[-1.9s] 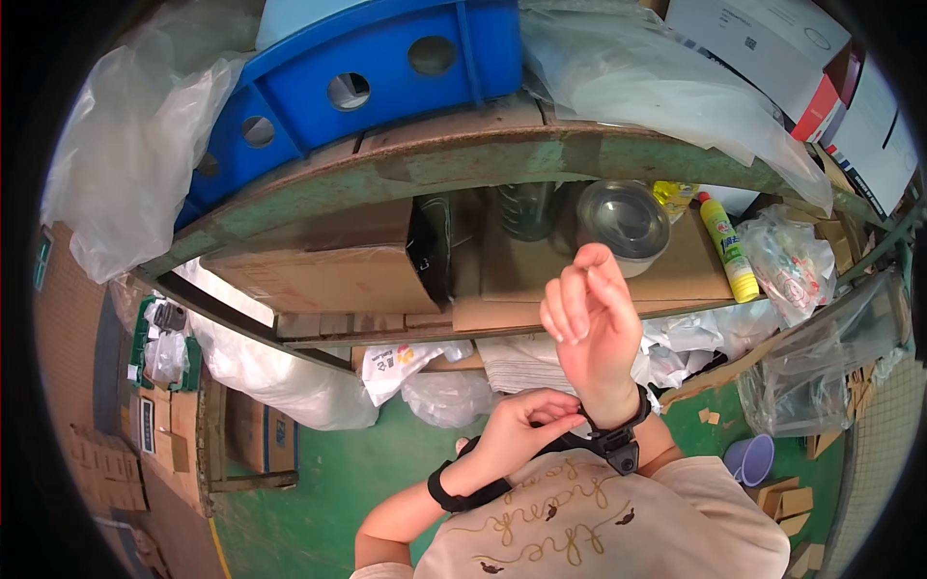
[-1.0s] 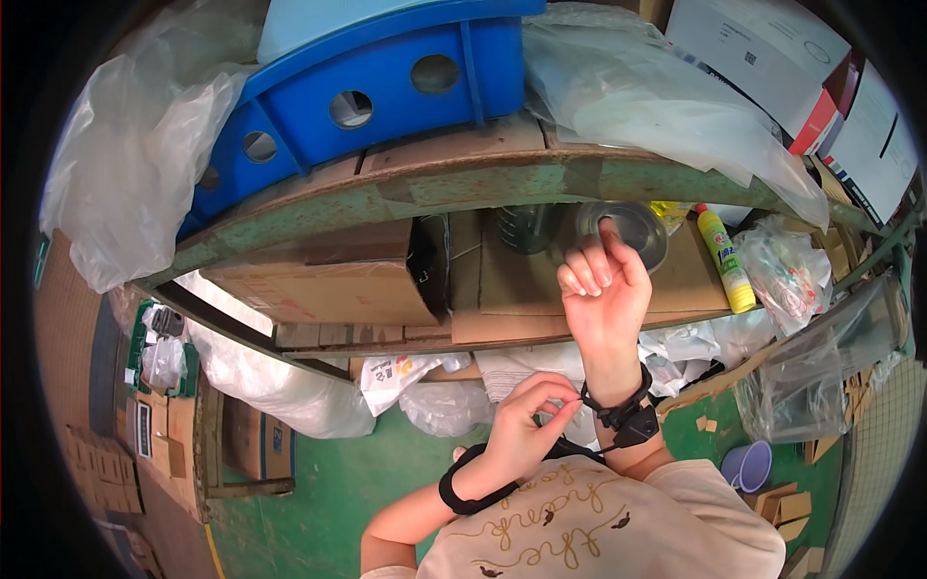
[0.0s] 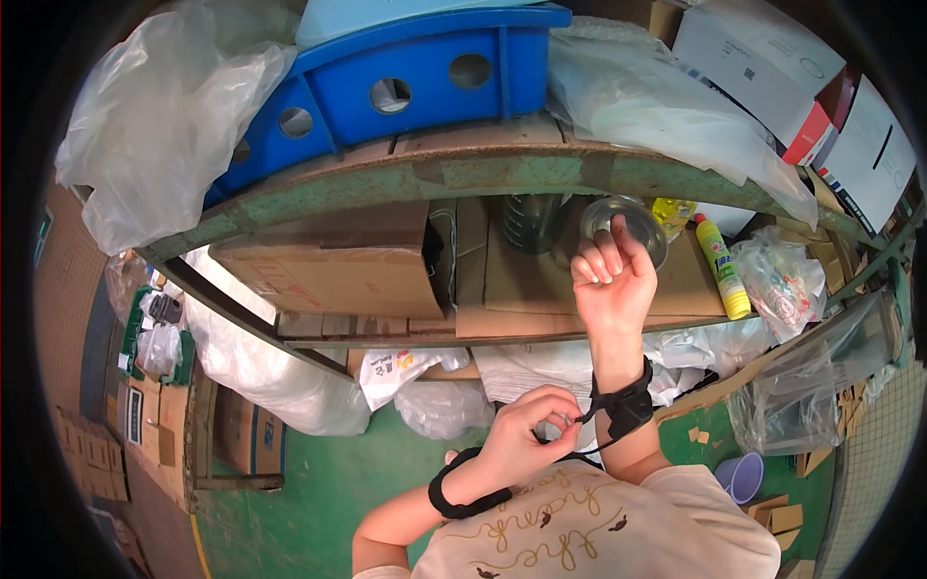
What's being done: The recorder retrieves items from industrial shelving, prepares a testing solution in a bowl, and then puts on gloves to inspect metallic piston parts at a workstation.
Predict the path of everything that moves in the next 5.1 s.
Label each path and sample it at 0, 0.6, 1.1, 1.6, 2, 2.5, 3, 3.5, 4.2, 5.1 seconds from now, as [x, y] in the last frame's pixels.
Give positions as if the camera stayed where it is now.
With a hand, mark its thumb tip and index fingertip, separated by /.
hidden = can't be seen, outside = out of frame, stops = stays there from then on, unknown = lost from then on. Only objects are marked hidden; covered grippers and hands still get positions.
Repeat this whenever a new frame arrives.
black handbag: [440, 253] [440, 253] [440, 253] [416, 256] [418, 250] [468, 273] [450, 262] [506, 289] [486, 283] [487, 283]
left hand: [570, 426]/[575, 413] [572, 397]/[577, 388] [524, 380]/[527, 365] [466, 388]/[464, 378] [473, 392]/[473, 382] [465, 354]/[454, 319] [460, 364]/[456, 336] [463, 349]/[435, 314] [494, 353]/[513, 301] [501, 370]/[536, 326]
right hand: [626, 232]/[619, 219] [606, 250]/[592, 235] [518, 265]/[506, 253] [412, 262]/[404, 220] [434, 284]/[426, 256] [522, 318]/[511, 284] [478, 303]/[466, 276] [552, 330]/[557, 303] [564, 294]/[548, 273] [508, 307]/[513, 293]

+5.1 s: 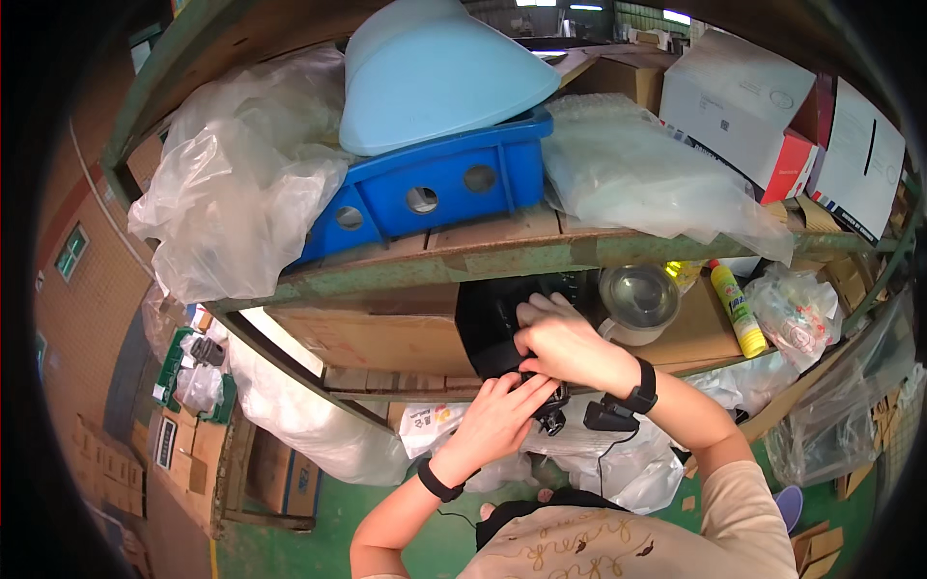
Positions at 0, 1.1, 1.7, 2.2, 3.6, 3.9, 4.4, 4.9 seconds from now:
black handbag: [510, 345] [484, 351] [515, 357] [522, 355] [510, 367] [520, 369] stops
blister pack of pink pills: hidden hidden hidden hidden [531, 337] [546, 327] [548, 334] [548, 351]
left hand: [525, 421]/[554, 381] [538, 404]/[521, 369] [499, 371]/[518, 357] [503, 388]/[517, 372] [515, 366]/[506, 353] [535, 354]/[523, 313] [532, 343]/[533, 326] [538, 353]/[539, 326]
right hand: [529, 365]/[534, 353] [506, 331]/[514, 323] [540, 392]/[548, 386] [547, 384]/[555, 382] [547, 331]/[555, 330] [566, 316]/[568, 317] [580, 324]/[583, 305] [554, 348]/[547, 333]

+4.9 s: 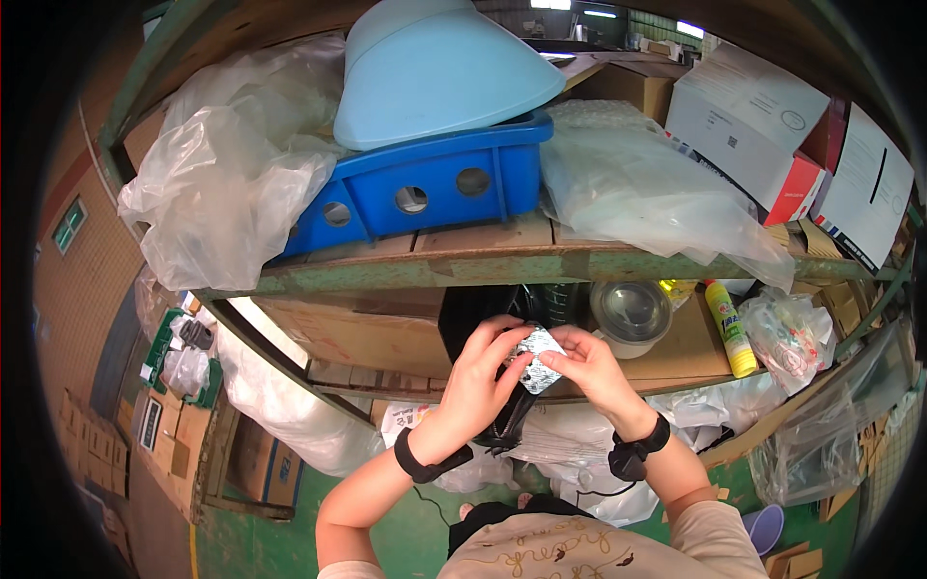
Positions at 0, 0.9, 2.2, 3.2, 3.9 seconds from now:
blister pack of pink pills: [537, 359] [530, 355] [529, 312] [513, 375] [513, 375]
blister pack of white pills: hidden hidden hidden [475, 363] [530, 354]
left hand: [527, 360]/[530, 333] [516, 346]/[518, 328] [463, 342]/[469, 344] [453, 364]/[446, 362] [505, 373]/[508, 339]
right hand: [544, 356]/[538, 340] [529, 348]/[525, 332] [552, 325]/[550, 314] [519, 371]/[506, 367] [527, 359]/[521, 349]

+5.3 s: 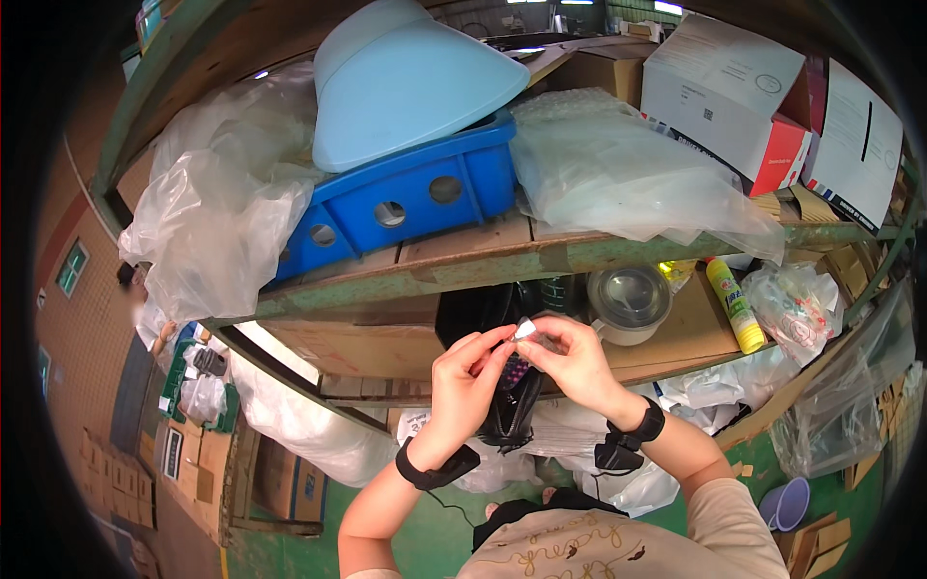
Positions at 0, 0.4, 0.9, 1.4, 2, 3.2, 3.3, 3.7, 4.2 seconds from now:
black handbag: [504, 394] [504, 394] [504, 394] [503, 377] [495, 368] [495, 369] [494, 367] [491, 359] [491, 359]
small white pill bottle: hidden hidden hidden hidden hidden [494, 336] [499, 329] [531, 364] [536, 344]
white bottle cap: hidden hidden hidden hidden hidden hidden hidden [509, 358] [515, 338]
left hand: [511, 348]/[511, 329] [513, 338]/[511, 324] [496, 330]/[495, 322] [445, 358]/[455, 361] [458, 387]/[450, 389] [465, 381]/[464, 377] [468, 379]/[465, 376] [519, 371]/[510, 345] [518, 339]/[513, 332]
right hand: [523, 346]/[519, 337] [524, 341]/[525, 332] [521, 338]/[515, 335] [496, 368]/[497, 364] [526, 354]/[521, 355] [504, 333]/[493, 320] [514, 328]/[505, 311] [537, 379]/[525, 360] [552, 334]/[528, 336]

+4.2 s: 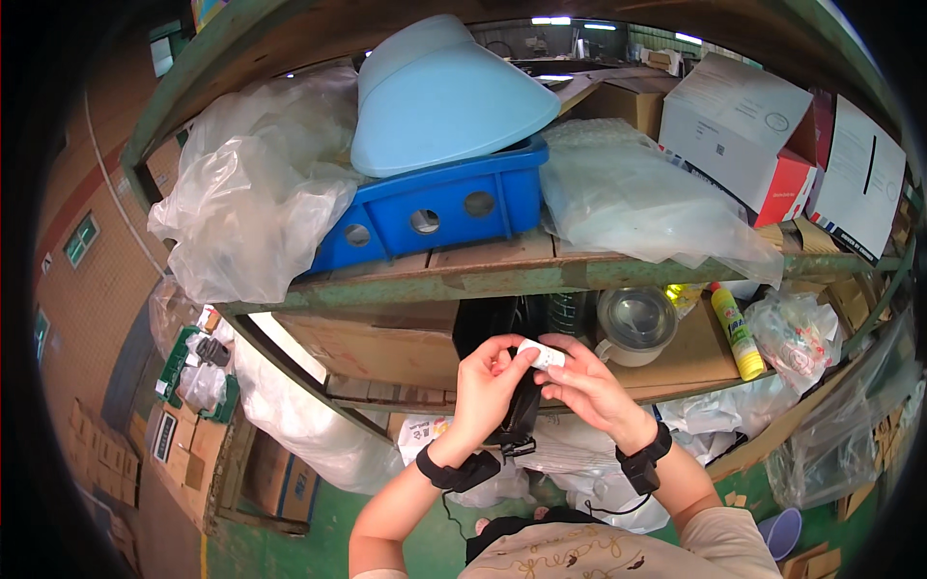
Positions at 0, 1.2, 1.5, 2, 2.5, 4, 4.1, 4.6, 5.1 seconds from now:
small white pill bottle: [547, 358] [538, 347] [535, 357] [532, 360] [529, 365] [545, 366] [546, 368] [546, 369] [536, 375]
white bottle cap: [527, 350] [485, 337] [490, 337] [493, 335] [493, 336] [485, 335] [486, 335] [493, 333] [494, 333]
left hand: [530, 352]/[526, 344] [464, 325]/[489, 347] [465, 334]/[497, 339] [467, 333]/[503, 337] [471, 329]/[505, 339] [467, 330]/[496, 345] [468, 328]/[496, 344] [470, 325]/[503, 342] [470, 325]/[504, 344]
right hand: [563, 349]/[540, 349] [543, 357]/[539, 336] [538, 372]/[536, 346] [537, 374]/[531, 351] [540, 377]/[533, 356] [547, 377]/[551, 356] [548, 380]/[552, 358] [545, 382]/[550, 361] [538, 385]/[540, 367]

